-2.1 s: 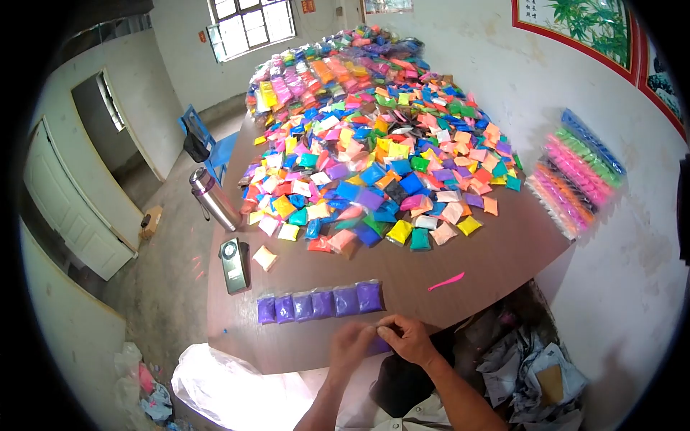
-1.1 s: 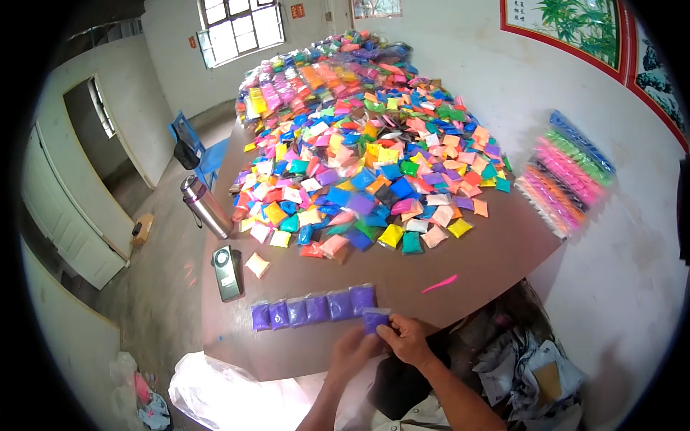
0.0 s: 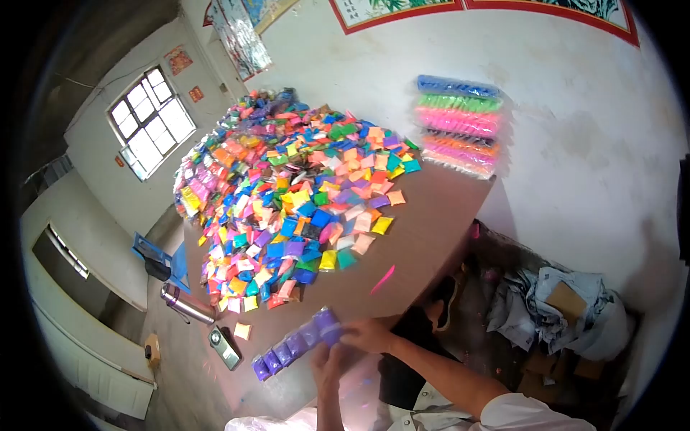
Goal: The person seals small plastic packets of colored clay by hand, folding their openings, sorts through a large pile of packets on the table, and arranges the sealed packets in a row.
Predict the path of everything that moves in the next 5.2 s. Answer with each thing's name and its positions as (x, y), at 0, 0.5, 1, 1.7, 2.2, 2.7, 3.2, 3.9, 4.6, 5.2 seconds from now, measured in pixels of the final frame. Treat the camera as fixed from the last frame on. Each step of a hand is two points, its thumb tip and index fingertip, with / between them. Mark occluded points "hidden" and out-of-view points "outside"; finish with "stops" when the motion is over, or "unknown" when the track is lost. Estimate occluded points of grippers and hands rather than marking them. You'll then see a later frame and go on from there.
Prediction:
purple clay packet: (332, 335) (337, 339) (339, 346) (342, 349) (336, 342) (332, 333) (330, 332) (332, 337) (341, 346) (345, 350)

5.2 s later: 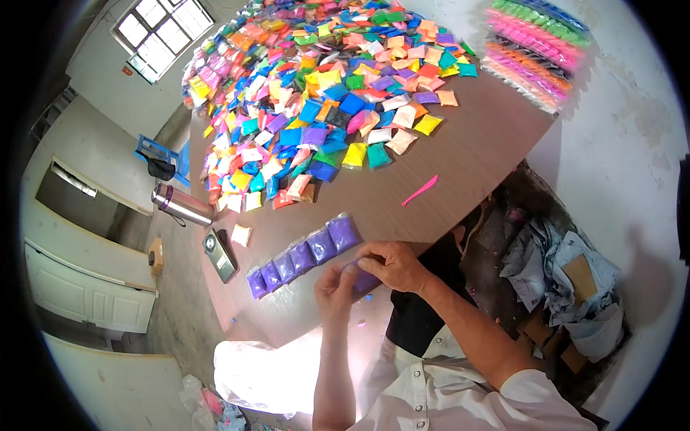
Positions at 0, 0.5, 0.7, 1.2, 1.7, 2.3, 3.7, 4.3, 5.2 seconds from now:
purple clay packet: (363, 277) (351, 266) (353, 268) (354, 275) (353, 280) (358, 307) (378, 265) stops
left hand: (352, 266)/(355, 267) (348, 267)/(347, 267) (345, 266)/(348, 263) (344, 268)/(345, 265) (353, 286)/(352, 279) (355, 310)/(358, 302) (276, 311)/(275, 304) (279, 311)/(277, 299) (317, 293)/(316, 281)
right hand: (363, 264)/(361, 258) (361, 268)/(360, 259) (360, 272)/(357, 256) (358, 275)/(355, 262) (366, 278)/(364, 271) (364, 305)/(362, 302) (383, 264)/(387, 256) stops

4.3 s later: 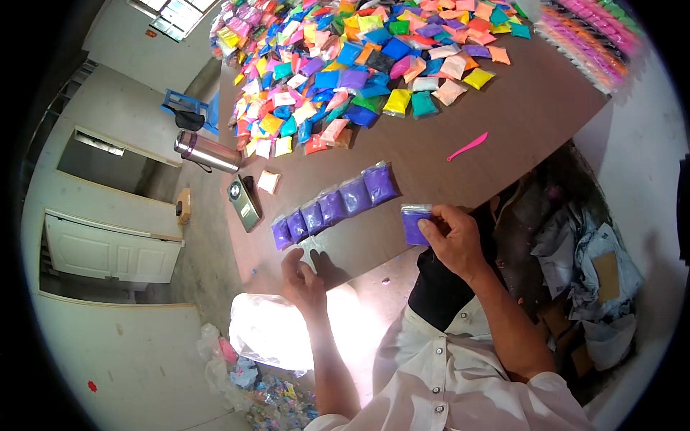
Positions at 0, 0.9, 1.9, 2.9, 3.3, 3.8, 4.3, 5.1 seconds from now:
purple clay packet: (416, 224) (419, 225) (412, 232) (277, 234) (277, 234) (265, 237) (256, 232) hidden
left hand: (301, 266)/(300, 252) (345, 249)/(345, 235) (395, 233)/(394, 223) (268, 233)/(271, 231) (265, 232)/(264, 232) (268, 231)/(259, 226) (332, 216)/(329, 209) (313, 86)/(316, 81)
right hand: (424, 224)/(429, 215) (425, 225)/(431, 217) (419, 230)/(422, 227) (427, 187)/(427, 181) (426, 188)/(426, 182) (423, 189)/(424, 185) (419, 185)/(419, 180) (389, 127)/(390, 125)

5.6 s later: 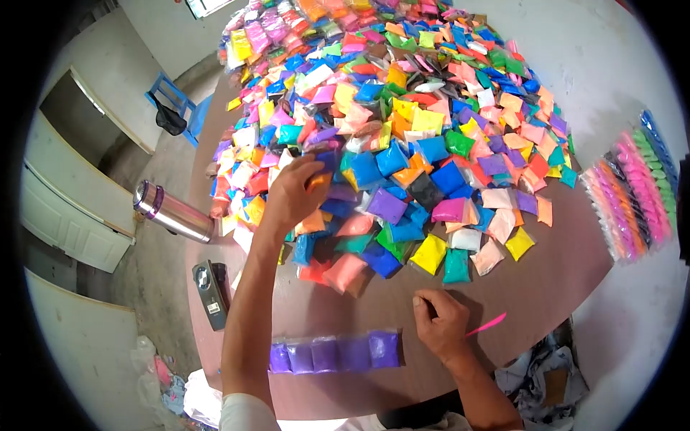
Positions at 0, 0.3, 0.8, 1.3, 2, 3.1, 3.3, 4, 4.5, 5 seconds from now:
dark blue clay packet: hidden hidden hidden (315, 167) (308, 169) (363, 226) (397, 247) (416, 259) stops
left hand: (322, 184)/(320, 163) (322, 212)/(322, 197) (307, 175)/(298, 156) (304, 175)/(296, 167) (295, 175)/(289, 165) (354, 230)/(350, 234) (377, 234)/(374, 229) (277, 149)/(272, 146) (296, 98)/(284, 93) (363, 116)/(359, 108)
right hand: (420, 299)/(421, 295) (417, 297)/(419, 293) (380, 247)/(381, 241) (380, 246)/(382, 241) (380, 247)/(381, 242) (373, 277)/(376, 279) (358, 299)/(368, 301) (347, 288)/(356, 292) (343, 283)/(349, 286) (340, 283)/(348, 282)

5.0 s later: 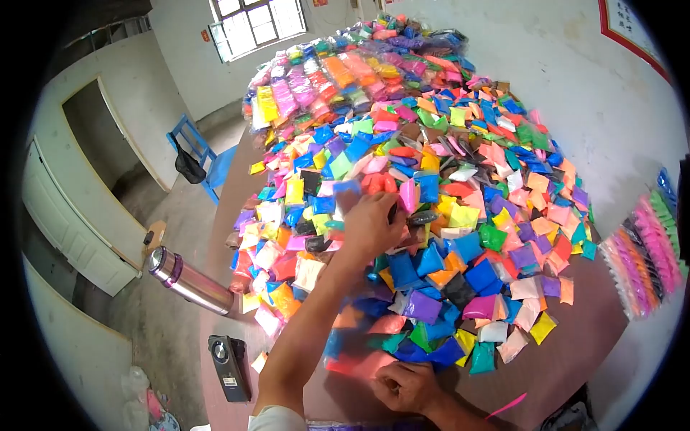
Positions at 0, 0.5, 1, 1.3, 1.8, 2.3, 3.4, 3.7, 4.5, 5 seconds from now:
left hand: (401, 212)/(396, 202) (416, 264)/(410, 253) (350, 240)/(352, 234) (311, 237)/(306, 235) (307, 256)/(303, 249) (330, 309)/(334, 294) (318, 194)/(308, 182) (357, 143)/(337, 137) (408, 184)/(393, 186) (290, 156)/(292, 154)
right hand: (373, 380)/(381, 380) (375, 379)/(382, 379) (375, 378)/(384, 377) (375, 379)/(385, 379) (374, 379)/(387, 379) (380, 377)/(386, 380) (543, 364)/(548, 357) (541, 349)/(549, 341) (534, 346)/(549, 335) (535, 363)/(549, 357)

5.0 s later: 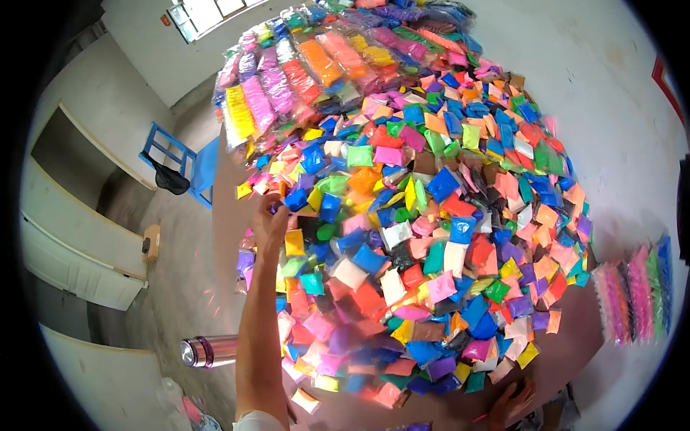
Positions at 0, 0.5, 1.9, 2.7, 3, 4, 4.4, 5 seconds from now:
purple clay packet: hidden hidden hidden hidden hidden hidden (307, 216) (355, 333)
left hand: (281, 205)/(282, 199) (298, 191)/(291, 184) (383, 255)/(381, 244) (309, 203)/(298, 202) (311, 209)/(299, 210) (308, 215)/(302, 212) (313, 222)/(305, 214) (356, 334)/(353, 333)

